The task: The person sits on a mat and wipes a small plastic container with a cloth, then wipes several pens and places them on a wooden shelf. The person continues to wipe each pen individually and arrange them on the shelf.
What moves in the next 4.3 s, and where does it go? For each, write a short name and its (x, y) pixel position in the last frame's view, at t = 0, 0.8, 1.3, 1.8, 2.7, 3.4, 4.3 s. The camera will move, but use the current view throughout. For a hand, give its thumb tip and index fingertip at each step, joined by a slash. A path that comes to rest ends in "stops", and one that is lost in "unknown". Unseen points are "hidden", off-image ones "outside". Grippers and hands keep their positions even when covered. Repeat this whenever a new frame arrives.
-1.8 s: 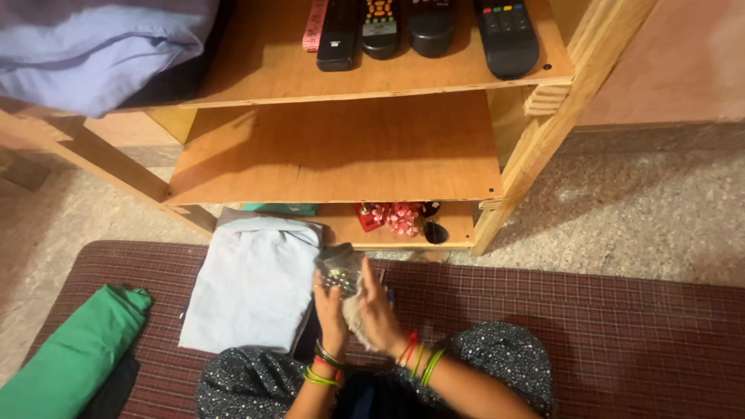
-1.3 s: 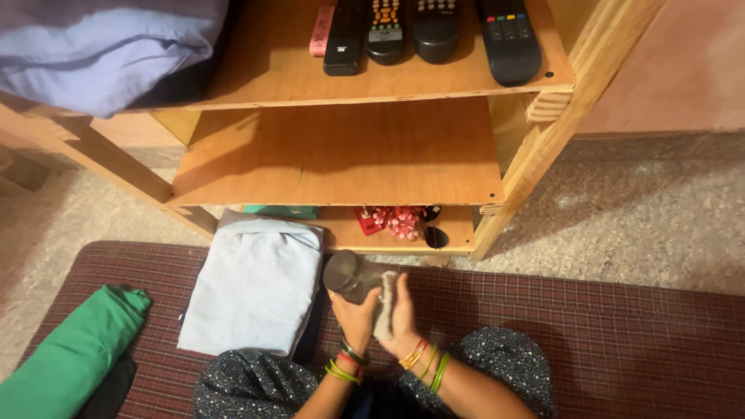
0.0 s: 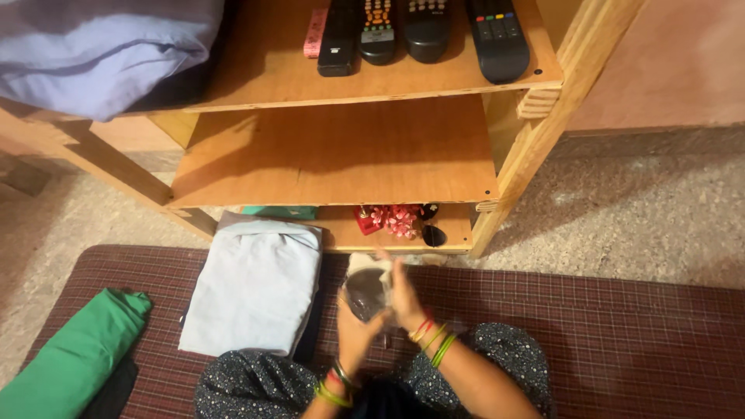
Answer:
small clear plastic container: (365, 293) (331, 275) (326, 273) (330, 269) (367, 292) (364, 298) (355, 300)
beige wiping cloth: (370, 265) (351, 310) (354, 310) (346, 310) (379, 273) (391, 265) (365, 278)
left hand: (389, 314)/(361, 284) (353, 287)/(321, 266) (345, 285)/(312, 267) (343, 276)/(312, 259) (350, 290)/(342, 271) (383, 320)/(354, 279) (373, 317)/(347, 276)
right hand: (405, 259)/(377, 247) (389, 277)/(355, 267) (380, 283)/(353, 266) (380, 285)/(356, 268) (393, 274)/(375, 249) (398, 257)/(386, 256) (373, 286)/(361, 275)

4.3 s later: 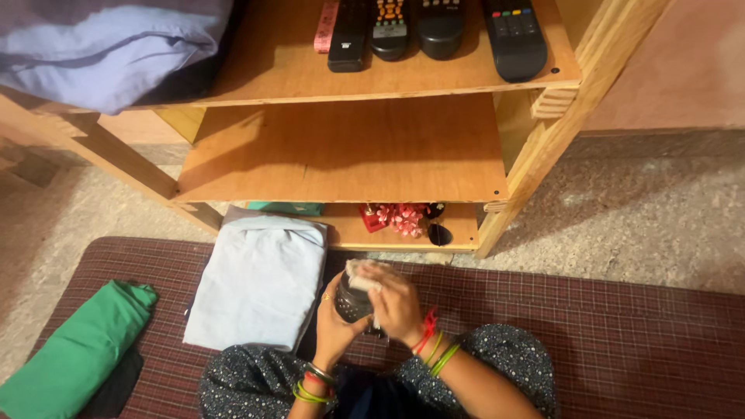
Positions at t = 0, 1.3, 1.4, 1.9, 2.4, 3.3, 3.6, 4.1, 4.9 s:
beige wiping cloth: (363, 277) (414, 245) (414, 246) (414, 248) (411, 253) (403, 270) (407, 275) (388, 281) (372, 298)
left hand: (371, 316)/(345, 274) (436, 114)/(419, 117) (434, 109)/(418, 112) (426, 106)/(415, 105) (418, 99)/(413, 95) (342, 319)/(336, 314) (350, 320)/(345, 304) (351, 312)/(356, 300) (383, 331)/(380, 325)
right hand: (372, 285)/(359, 273) (443, 222)/(423, 216) (442, 221)/(422, 216) (442, 223)/(422, 220) (438, 227)/(421, 227) (418, 263)/(418, 251) (411, 275)/(410, 264) (398, 275)/(394, 264) (377, 285)/(369, 281)

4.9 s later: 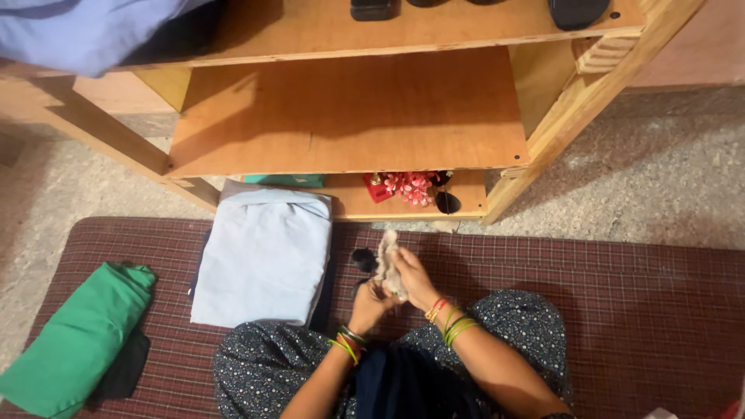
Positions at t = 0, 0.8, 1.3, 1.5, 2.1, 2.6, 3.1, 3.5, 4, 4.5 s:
beige wiping cloth: (389, 265) (360, 270) (381, 284) (380, 288) (372, 293) (371, 286) (375, 270) stops
green pen: hidden (363, 249) (363, 260) (363, 267) (347, 262) (324, 216) (381, 105) (395, 99) (349, 102) (348, 103)
left hand: (401, 298)/(398, 292) (371, 286)/(368, 279) (351, 262)/(347, 244) (356, 264)/(356, 254) (329, 251)/(330, 250) (340, 225)/(322, 210) (400, 107)/(385, 87) (399, 110)/(385, 91) (357, 97)/(354, 88) (338, 90)/(356, 81)
right hand: (394, 252)/(385, 249) (371, 270)/(362, 265) (371, 262)/(367, 277) (369, 268)/(364, 280) (366, 278)/(362, 286) (367, 276)/(361, 280) (378, 258)/(377, 263) (379, 257)/(380, 264) stops

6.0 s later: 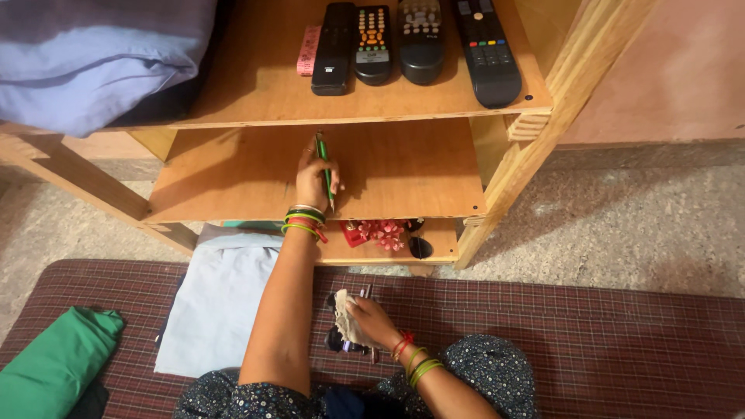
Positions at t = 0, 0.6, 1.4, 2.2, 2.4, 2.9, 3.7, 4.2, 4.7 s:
beige wiping cloth: (347, 317) (347, 317) (345, 317) (359, 305) (371, 299) (408, 284) (363, 301) (380, 302) (356, 327)
green pen: (326, 170) (323, 173) (358, 150) (358, 157) (357, 165) stops
short black marker with blue end: hidden hidden hidden hidden hidden (366, 321) (356, 309) (366, 310) (343, 303)
left hand: (328, 165)/(320, 129) (326, 163)/(320, 126) (348, 169)/(348, 138) (366, 183)/(363, 166) (361, 187)/(356, 159) (363, 335)/(354, 325) (361, 318)/(354, 307) (368, 319)/(364, 311) (346, 312)/(346, 305)
right hand: (348, 305)/(350, 312) (347, 305)/(346, 311) (345, 305)/(352, 315) (361, 294)/(358, 293) (375, 284)/(369, 282) (422, 277)/(411, 269) (368, 312)/(361, 301) (395, 282)/(373, 278) (355, 314)/(353, 304)

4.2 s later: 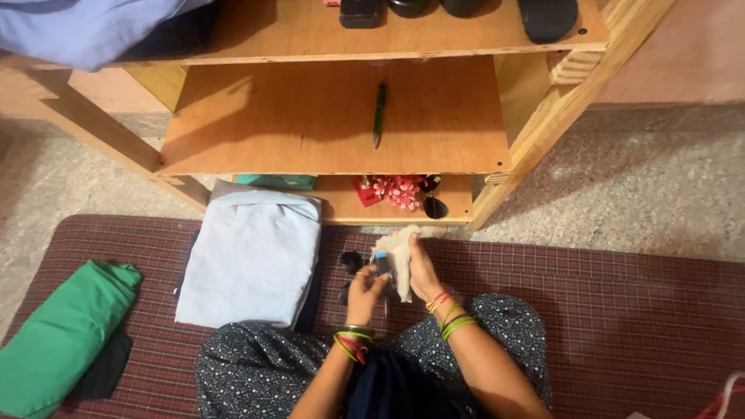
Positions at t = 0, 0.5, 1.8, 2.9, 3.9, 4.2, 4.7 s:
beige wiping cloth: (398, 257) (374, 281) (381, 294) (382, 290) (370, 273) (378, 269) (391, 256)
short black marker with blue end: (383, 265) (360, 258) (361, 264) hidden (355, 280) (355, 265) (418, 109)
left hand: (385, 274)/(380, 267) (362, 267)/(363, 261) (352, 266)/(359, 260) (367, 279)/(364, 264) (346, 282)/(350, 262) (360, 268)/(355, 251) (420, 136)/(429, 102)
right hand: (414, 238)/(391, 235) (373, 268)/(371, 259) (365, 278)/(366, 272) (370, 275)/(369, 265) (371, 272)/(365, 261) (377, 260)/(374, 248) (390, 244)/(390, 235)

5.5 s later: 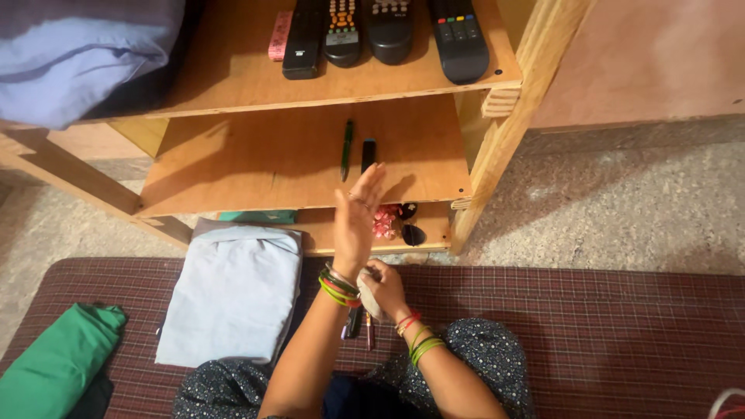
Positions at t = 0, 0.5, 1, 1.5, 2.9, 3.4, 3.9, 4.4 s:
beige wiping cloth: (369, 296) (364, 294) (384, 270) (381, 273) (374, 263) (369, 270) (324, 298) (360, 313)
short black marker with blue end: (368, 156) (359, 142) (359, 148) stops
black pen with thin pale tip: hidden hidden hidden hidden (361, 305) (365, 309) (312, 296) (336, 294)
left hand: (346, 189)/(377, 164) (408, 192)/(374, 155) (363, 307)/(349, 296) (362, 322)/(348, 309) (353, 308)/(362, 302) (363, 316)/(360, 306) (334, 305)/(330, 298) (341, 298)/(331, 278)
right hand: (363, 276)/(364, 269) (362, 280)/(363, 271) (390, 258)/(392, 251) (385, 261)/(386, 253) (376, 262)/(372, 255) (369, 268)/(366, 258) (340, 310)/(333, 289) (338, 313)/(340, 305)

